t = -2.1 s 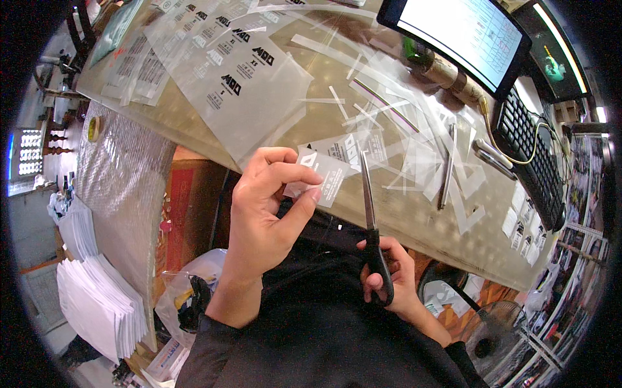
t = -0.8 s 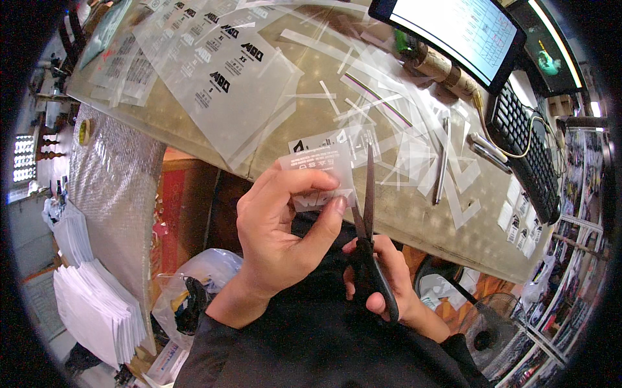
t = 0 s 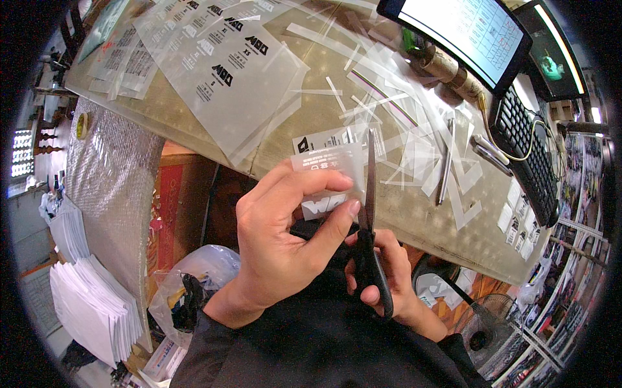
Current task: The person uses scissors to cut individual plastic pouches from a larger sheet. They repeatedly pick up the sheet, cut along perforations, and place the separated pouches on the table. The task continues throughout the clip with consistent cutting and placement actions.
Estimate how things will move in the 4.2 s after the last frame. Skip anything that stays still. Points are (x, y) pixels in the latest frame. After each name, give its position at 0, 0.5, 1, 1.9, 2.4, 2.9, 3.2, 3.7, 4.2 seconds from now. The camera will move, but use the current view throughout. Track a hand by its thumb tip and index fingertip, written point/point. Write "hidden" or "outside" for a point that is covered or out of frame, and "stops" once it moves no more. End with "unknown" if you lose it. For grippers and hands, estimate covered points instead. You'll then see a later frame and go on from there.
black-handled scissors: (366, 233) (368, 232) (369, 229) (400, 218) (397, 216) (398, 215) (399, 214) (418, 204) (511, 209)
translucent label with white print: (328, 180) (331, 179) (335, 178) (378, 154) (379, 154) (379, 153) (380, 153) (387, 149) (458, 228)
left hand: (348, 204)/(340, 182) (350, 202)/(344, 180) (349, 204)/(345, 178) (392, 165)/(383, 141) (393, 168)/(383, 141) (396, 166)/(384, 139) (396, 165)/(386, 139) (399, 166)/(395, 137) (450, 233)/(465, 218)
right hand: (352, 297)/(352, 236) (351, 298)/(353, 239) (350, 292)/(357, 238) (388, 281)/(383, 219) (379, 276)/(382, 219) (376, 274)/(381, 220) (373, 274)/(383, 219) (389, 254)/(399, 212) (471, 230)/(495, 204)

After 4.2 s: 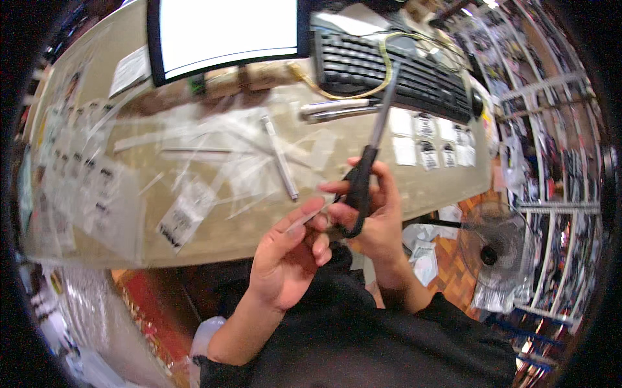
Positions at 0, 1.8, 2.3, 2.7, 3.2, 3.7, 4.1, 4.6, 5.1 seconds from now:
black-handled scissors: (369, 153) (237, 267) (239, 261) (241, 258) (243, 253) (257, 235) (264, 246) (264, 257) (251, 259)
translucent label with black print: (178, 228) (189, 227) (214, 238) (214, 238) (214, 234) (202, 208) (206, 210) (216, 210) (203, 210)
translucent label with white print: (198, 197) (193, 198) (223, 212) (216, 208) (216, 201) (165, 189) stops
left hand: (292, 231)/(314, 200) (174, 236)/(162, 221) (194, 247)/(181, 232) (194, 247)/(180, 231) (194, 244)/(181, 226) (182, 230)/(146, 214) (187, 238)/(154, 212) (188, 241)/(156, 211) (172, 249)/(164, 235)
right hand: (328, 207)/(349, 160) (257, 307)/(247, 280) (252, 308)/(242, 268) (253, 310)/(243, 269) (252, 304)/(244, 266) (262, 281)/(260, 248) (274, 294)/(267, 258) (283, 303)/(267, 265) (270, 307)/(253, 265)

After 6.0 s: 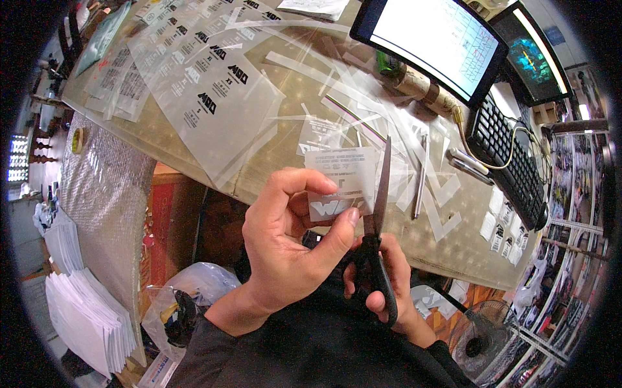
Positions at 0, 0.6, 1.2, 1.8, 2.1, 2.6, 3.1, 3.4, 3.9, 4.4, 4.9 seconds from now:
black-handled scissors: (371, 237) (372, 238) (371, 233) (395, 228) (388, 241) (386, 232) (384, 227) (385, 228) (388, 228) (389, 224) (470, 213)
translucent label with black print: (341, 184) (341, 182) (339, 178) (367, 158) (367, 167) (369, 172) (366, 172) (366, 171) (370, 169) (371, 168) (398, 225)
left hand: (350, 212)/(329, 182) (352, 219)/(327, 180) (354, 208)/(330, 173) (361, 180)/(355, 157) (381, 184)/(360, 167) (386, 193)/(367, 173) (384, 188)/(362, 173) (386, 190)/(363, 171) (389, 189)/(366, 166) (395, 188)/(369, 162) (394, 234)/(408, 224)
right hand: (365, 300)/(355, 238) (353, 305)/(357, 243) (343, 291)/(358, 240) (372, 281)/(379, 237) (376, 300)/(372, 240) (365, 292)/(370, 233) (361, 286)/(369, 229) (362, 287)/(368, 231) (359, 287)/(372, 231) (354, 279)/(373, 230) (445, 250)/(449, 216)

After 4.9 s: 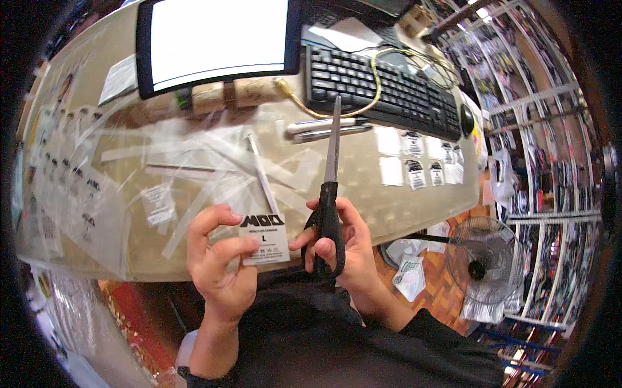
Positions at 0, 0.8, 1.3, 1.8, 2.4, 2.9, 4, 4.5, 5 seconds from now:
black-handled scissors: (328, 188) (457, 162) (442, 160) (455, 161) (273, 233) (226, 254) (224, 251) (230, 248) (231, 236)
translucent label with black print: (264, 239) (427, 177) (415, 179) stops
translucent label with white print: (158, 204) (158, 204) (158, 204) (158, 204) (141, 198) (141, 208) (150, 216) (149, 217) (157, 210)
left hand: (254, 253)/(251, 241) (270, 229)/(270, 211) (202, 209)/(199, 196) (156, 224)/(145, 202) (146, 220)/(117, 196) (157, 233)/(146, 221) (172, 245)/(153, 226) (171, 245)/(152, 226) (177, 232)/(161, 214)
right hand: (309, 246)/(310, 202) (437, 186)/(450, 165) (437, 180)/(447, 164) (438, 180)/(450, 163) (271, 287)/(271, 243) (240, 319)/(226, 253) (234, 323)/(223, 252) (234, 320)/(229, 252) (229, 303)/(229, 245)

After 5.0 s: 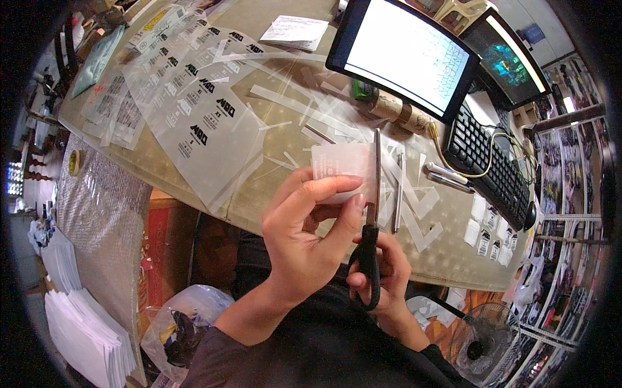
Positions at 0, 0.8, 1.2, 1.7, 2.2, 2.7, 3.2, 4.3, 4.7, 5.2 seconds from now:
black-handled scissors: (371, 226) (399, 215) (385, 225) (380, 253) (375, 253) (374, 255) (375, 260) (370, 259) (369, 256) (410, 225)
translucent label with white print: (343, 174) (336, 169) (340, 187) (339, 198) (343, 204) (339, 203) (336, 202) (336, 205) (335, 202) (363, 190)
left hand: (357, 202)/(354, 180) (326, 191)/(337, 179) (339, 196)/(326, 154) (339, 213)/(309, 147) (344, 221)/(322, 168) (339, 218)/(328, 175) (336, 217)/(324, 175) (337, 227)/(320, 178) (334, 221)/(321, 173) (345, 184)/(345, 171)
right hand: (342, 281)/(357, 232) (383, 261)/(383, 225) (373, 275)/(372, 234) (385, 308)/(366, 254) (380, 307)/(363, 256) (365, 310)/(361, 258) (381, 315)/(363, 262) (361, 315)/(357, 263) (352, 310)/(358, 258) (384, 267)/(394, 234)

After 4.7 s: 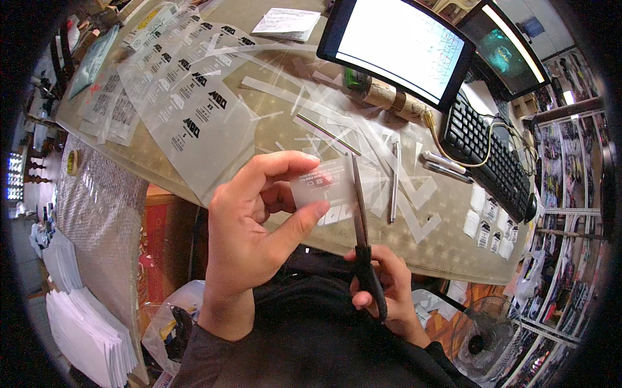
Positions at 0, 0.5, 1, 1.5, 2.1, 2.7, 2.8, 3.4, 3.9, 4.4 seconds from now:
black-handled scissors: (363, 246) (405, 215) (415, 215) (447, 223) (493, 221) (504, 229) (505, 230) (464, 191) (459, 192) (474, 191)
translucent label with white print: (324, 190) (355, 179) (362, 186) (405, 237) (470, 225) stops
large printed plastic sheet: (189, 107) (189, 107) (189, 107) (189, 107) (189, 107) (189, 107) (189, 107) (161, 91) (189, 118) (207, 127)
left hand: (322, 210)/(307, 160) (335, 172)/(335, 159) (346, 182)/(341, 175) (383, 250)/(397, 247) (359, 235)/(360, 209) (224, 155)/(212, 134) (215, 155)/(201, 134) (177, 151)/(156, 144) (233, 207)/(207, 176) (193, 182)/(174, 170)
right hand: (345, 302)/(352, 249) (379, 259)/(389, 224) (381, 251)/(395, 220) (419, 250)/(435, 225) (478, 236)/(492, 225) (490, 231)/(502, 221) (491, 230)/(503, 221) (439, 219)/(450, 193) (435, 221)/(445, 194) (448, 223)/(460, 192)

